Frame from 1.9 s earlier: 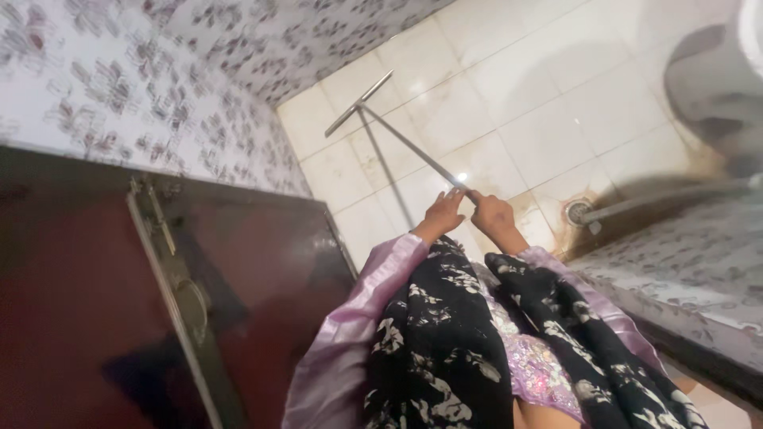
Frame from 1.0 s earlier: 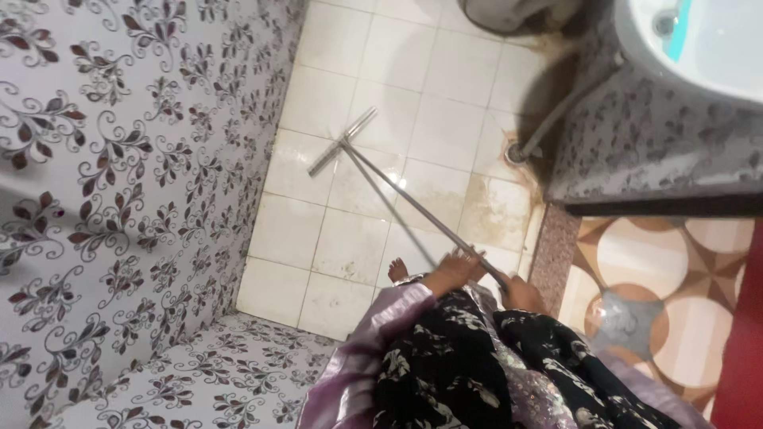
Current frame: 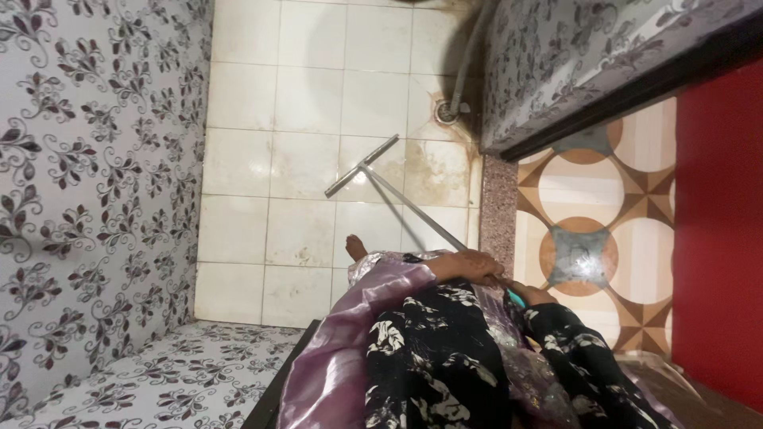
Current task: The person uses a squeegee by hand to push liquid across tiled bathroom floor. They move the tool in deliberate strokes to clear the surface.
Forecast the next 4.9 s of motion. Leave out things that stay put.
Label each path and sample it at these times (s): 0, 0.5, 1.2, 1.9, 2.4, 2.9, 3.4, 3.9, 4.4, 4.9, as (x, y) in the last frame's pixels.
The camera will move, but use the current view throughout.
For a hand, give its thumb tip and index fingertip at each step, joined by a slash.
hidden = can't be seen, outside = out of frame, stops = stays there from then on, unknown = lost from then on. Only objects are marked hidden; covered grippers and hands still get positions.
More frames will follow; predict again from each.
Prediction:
metal floor squeegee with turquoise grip: (423, 216) (346, 152) (420, 189) (439, 203) (325, 117) (308, 154) (331, 196) (296, 96) (314, 157) (339, 163)
left hand: (496, 289)/(499, 278) (400, 199)/(401, 190) (488, 239)/(493, 225) (497, 256)/(504, 247) (373, 180)/(367, 150) (344, 209)/(341, 188) (374, 261)/(372, 245) (339, 157)/(339, 142) (352, 212)/(350, 193) (371, 230)/(371, 215)
right hand: (511, 303)/(503, 278) (405, 220)/(396, 199) (509, 258)/(501, 234) (520, 280)/(513, 255) (370, 183)/(369, 162) (341, 230)/(338, 216) (363, 288)/(352, 282) (318, 167)/(307, 141) (320, 228)/(317, 206) (359, 250)/(349, 227)

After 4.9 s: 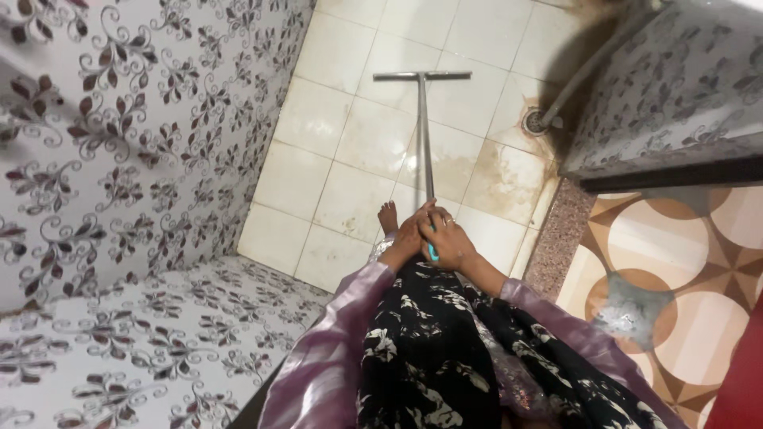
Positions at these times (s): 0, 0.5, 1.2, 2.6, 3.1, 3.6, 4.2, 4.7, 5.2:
metal floor squeegee with turquoise grip: (427, 149) (429, 90) (440, 209) (457, 204) (438, 148) (413, 131) (514, 223) (519, 217) (563, 268)
left hand: (436, 225)/(440, 209) (435, 165)/(442, 153) (451, 283)/(462, 271) (503, 269)/(509, 261) (489, 202)/(493, 197) (458, 185)/(458, 174) (569, 264)/(560, 245) (574, 244)/(566, 238) (629, 295)/(619, 285)
right hand: (424, 244)/(421, 218) (427, 174)/(428, 151) (438, 301)/(431, 275) (506, 293)/(493, 267) (494, 226)/(474, 212) (462, 207)/(440, 184) (600, 290)/(568, 280) (620, 282)/(590, 263) (678, 335)/(643, 323)

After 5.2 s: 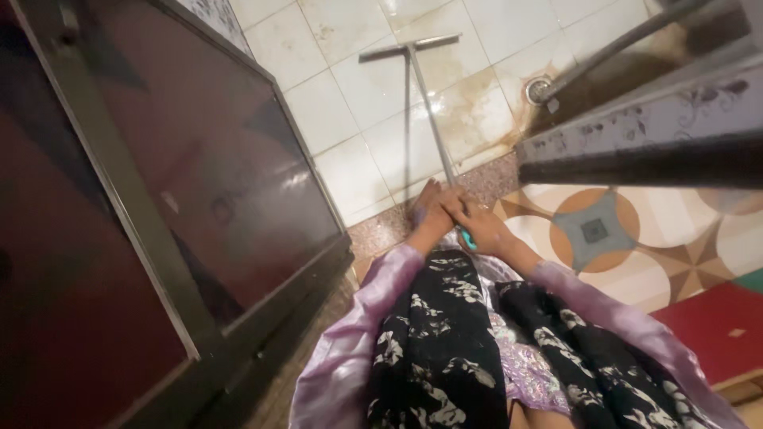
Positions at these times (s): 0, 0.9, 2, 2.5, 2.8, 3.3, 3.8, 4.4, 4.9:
metal floor squeegee with turquoise grip: (435, 129) (474, 245) (473, 301) (454, 343) (444, 357) (438, 364) (439, 352) (451, 336) (466, 351)
left hand: (462, 208)/(463, 197) (497, 285)/(494, 269) (498, 328)/(493, 318) (476, 347)/(476, 334) (479, 373)/(478, 357) (483, 382)/(481, 364) (478, 372)/(477, 354) (495, 358)/(501, 336) (499, 376)/(506, 362)
right hand: (462, 235)/(447, 201) (515, 331)/(492, 299) (526, 391)/(510, 360) (487, 425)/(468, 397) outside/(467, 426) outside/(465, 428) outside/(462, 419) (501, 423)/(475, 418) outside

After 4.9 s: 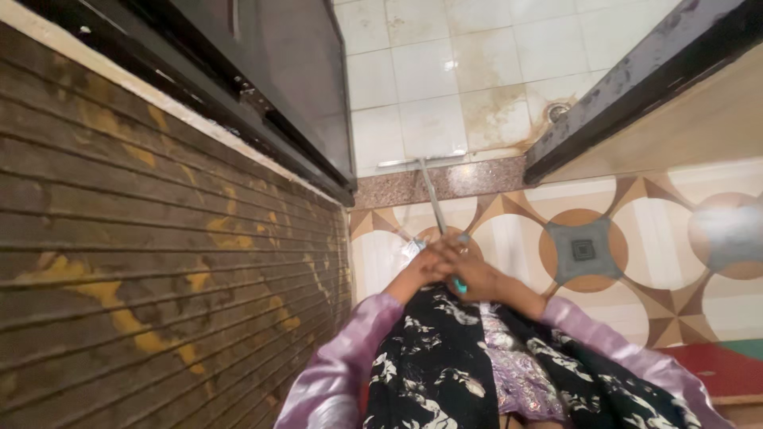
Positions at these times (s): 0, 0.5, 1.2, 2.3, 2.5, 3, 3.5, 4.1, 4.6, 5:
metal floor squeegee with turquoise grip: (438, 211) (440, 214) (446, 188) (447, 188) (453, 213) (444, 204) (447, 203) (456, 212) (448, 195) (443, 182)
left hand: (460, 266)/(470, 254) (461, 269)/(465, 253) (463, 265)/(466, 247) (462, 261)/(467, 242) (465, 275)/(473, 264) (463, 271)/(464, 263) (463, 257)/(460, 250) (471, 285)/(475, 277) (462, 266)/(468, 249) (461, 255)/(464, 229)
right hand: (452, 283)/(422, 271) (450, 288)/(427, 274) (447, 267)/(436, 251) (453, 254)/(440, 239) (464, 276)/(450, 257) (457, 268)/(440, 250) (456, 255)/(441, 242) (470, 285)/(452, 260) (455, 265)/(439, 247) (446, 257)/(428, 240)

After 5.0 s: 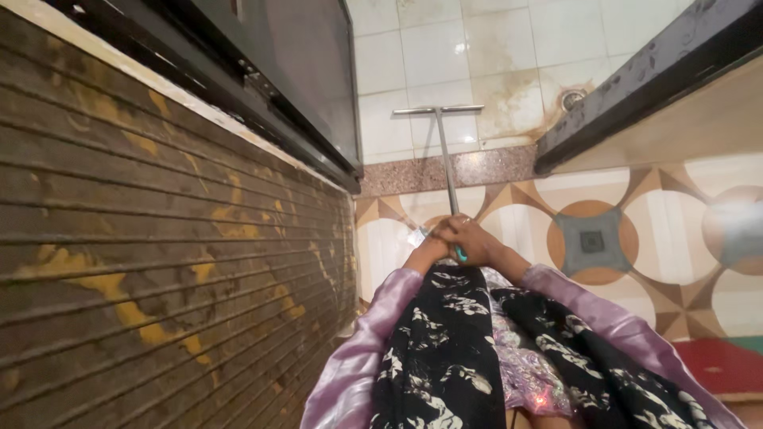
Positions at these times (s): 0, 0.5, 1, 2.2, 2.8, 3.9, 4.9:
metal floor squeegee with turquoise grip: (448, 173) (450, 166) (454, 179) (462, 164) (465, 157) (469, 159) (468, 169)
left hand: (465, 248)/(469, 221) (465, 243)/(467, 226) (467, 251)/(476, 233) (477, 232)/(482, 208) (482, 217)/(484, 207) (484, 219)/(489, 206) (479, 243)/(481, 231)
right hand: (451, 250)/(432, 233) (452, 242)/(434, 227) (458, 254)/(440, 237) (460, 243)/(444, 224) (472, 223)/(455, 208) (477, 223)/(458, 203) (483, 241)/(462, 217)

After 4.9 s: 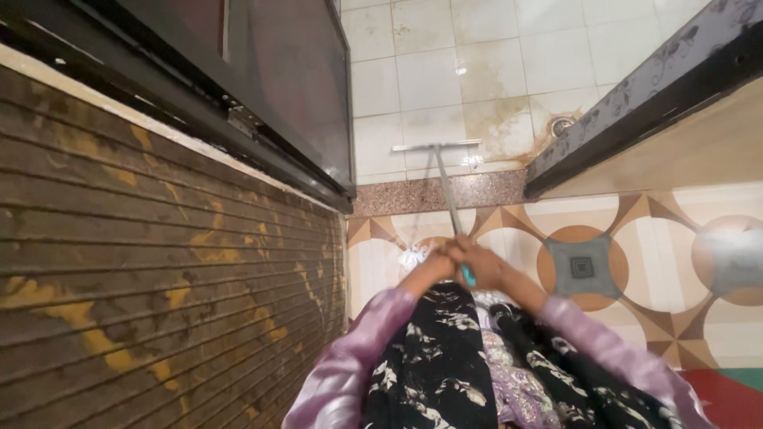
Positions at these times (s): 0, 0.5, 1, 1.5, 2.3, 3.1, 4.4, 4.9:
metal floor squeegee with turquoise grip: (449, 200) (456, 216) (462, 211) (464, 184) (442, 135) (443, 145) (446, 174) (448, 165)
left hand: (462, 272)/(464, 260) (469, 286)/(477, 265) (471, 273)/(480, 258) (477, 250)/(476, 247) (450, 212)/(458, 199) (440, 196)/(445, 184) (467, 228)/(477, 211) (466, 235)/(478, 213)
right hand: (459, 272)/(440, 248) (469, 291)/(448, 266) (474, 276)/(454, 254) (482, 246)/(463, 219) (440, 189)/(426, 165) (432, 177)/(414, 159) (462, 233)/(440, 207) (458, 226)/(437, 204)

